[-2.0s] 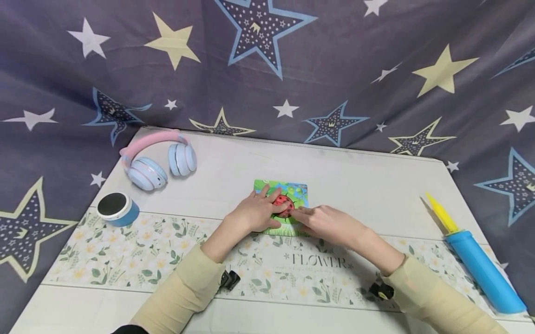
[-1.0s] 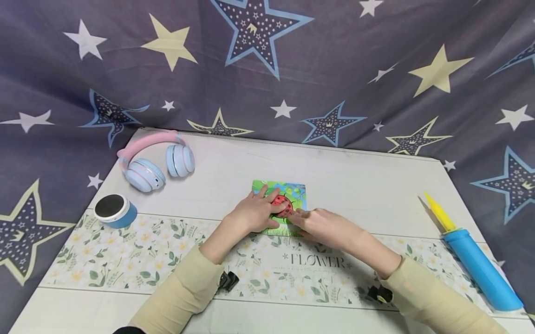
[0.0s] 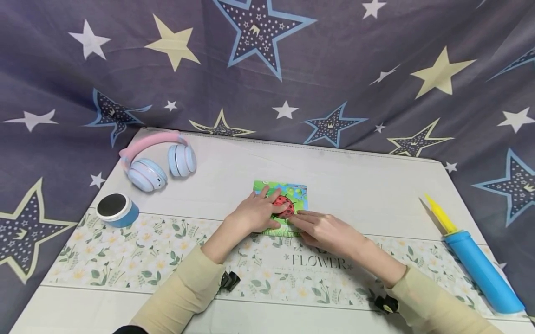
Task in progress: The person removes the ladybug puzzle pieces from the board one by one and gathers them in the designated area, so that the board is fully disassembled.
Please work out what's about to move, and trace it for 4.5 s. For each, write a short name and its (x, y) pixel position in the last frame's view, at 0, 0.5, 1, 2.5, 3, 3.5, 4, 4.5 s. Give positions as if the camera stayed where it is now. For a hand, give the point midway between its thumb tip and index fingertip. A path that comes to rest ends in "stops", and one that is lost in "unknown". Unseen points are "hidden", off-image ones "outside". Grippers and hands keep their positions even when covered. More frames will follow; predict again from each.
green and white grass puzzle piece: (293, 225) (295, 222) (296, 222) (372, 224) (387, 229) stops
right hand: (289, 225) (291, 223) (293, 222) (371, 224) (384, 229) (386, 234) (385, 222) (357, 189)

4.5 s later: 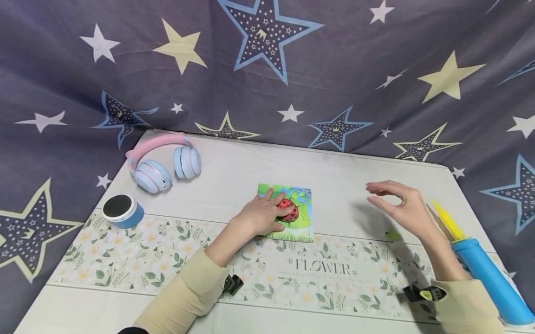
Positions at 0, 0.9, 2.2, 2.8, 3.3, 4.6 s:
right hand: (362, 193) (299, 201) (296, 215) (297, 216) (296, 214) (297, 210)

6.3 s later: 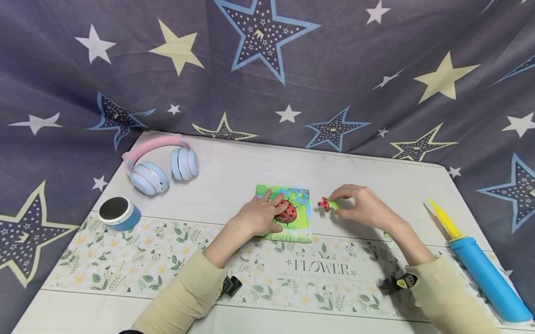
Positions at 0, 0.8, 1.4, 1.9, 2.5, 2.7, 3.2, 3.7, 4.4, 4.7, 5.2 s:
red and green puzzle piece: (329, 204) (379, 209) (384, 214) stops
right hand: (326, 206) (375, 210) (381, 213) (381, 213) (354, 189) (344, 185) (309, 183) (292, 190) (290, 198) stops

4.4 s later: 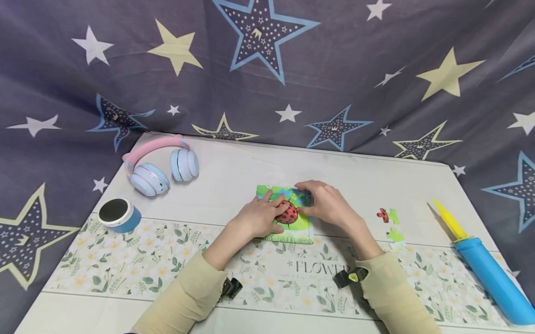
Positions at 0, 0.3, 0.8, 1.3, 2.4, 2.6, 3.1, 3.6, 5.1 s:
blue and green corner puzzle piece: (303, 198) (304, 197) (304, 198) (304, 198) (310, 193) (325, 191) (358, 187) (375, 187) (380, 193)
right hand: (290, 198) (291, 198) (291, 199) (291, 199) (303, 194) (319, 192) (350, 186) (368, 186) (356, 173)

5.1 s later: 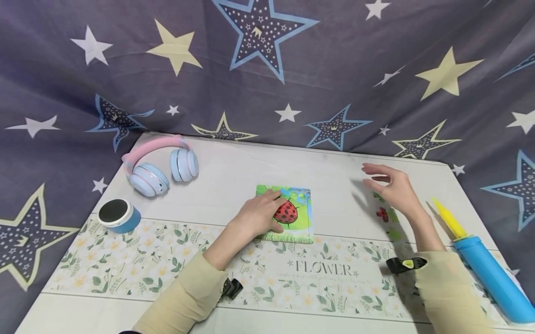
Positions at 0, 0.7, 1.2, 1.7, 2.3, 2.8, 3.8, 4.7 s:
right hand: (356, 172) (309, 173) (291, 185) (286, 196) (286, 199) (285, 200) (285, 199) (283, 196)

